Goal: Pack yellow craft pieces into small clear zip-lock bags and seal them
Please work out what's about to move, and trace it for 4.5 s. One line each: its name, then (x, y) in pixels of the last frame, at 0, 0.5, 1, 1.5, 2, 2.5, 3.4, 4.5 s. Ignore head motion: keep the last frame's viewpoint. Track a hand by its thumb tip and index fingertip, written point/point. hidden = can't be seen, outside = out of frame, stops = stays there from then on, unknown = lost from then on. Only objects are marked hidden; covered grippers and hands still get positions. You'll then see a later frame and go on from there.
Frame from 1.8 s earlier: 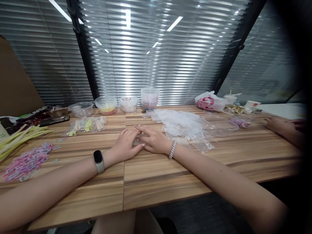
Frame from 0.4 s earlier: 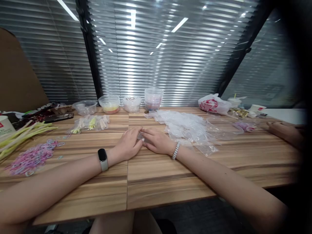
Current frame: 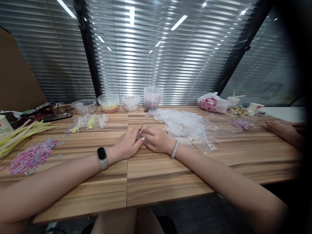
small clear zip-lock bag: (140, 136) (142, 140) (144, 143) (145, 141) (143, 140) stops
left hand: (142, 139)/(144, 128) (144, 147)/(148, 130) (146, 152)/(147, 126) (147, 150)/(146, 131) (145, 145)/(146, 135) (144, 144)/(147, 137) stops
right hand: (145, 142)/(141, 137) (146, 140)/(145, 141) (146, 141)/(147, 141) (148, 139)/(147, 139) (146, 141)/(146, 142) (146, 144)/(146, 144) stops

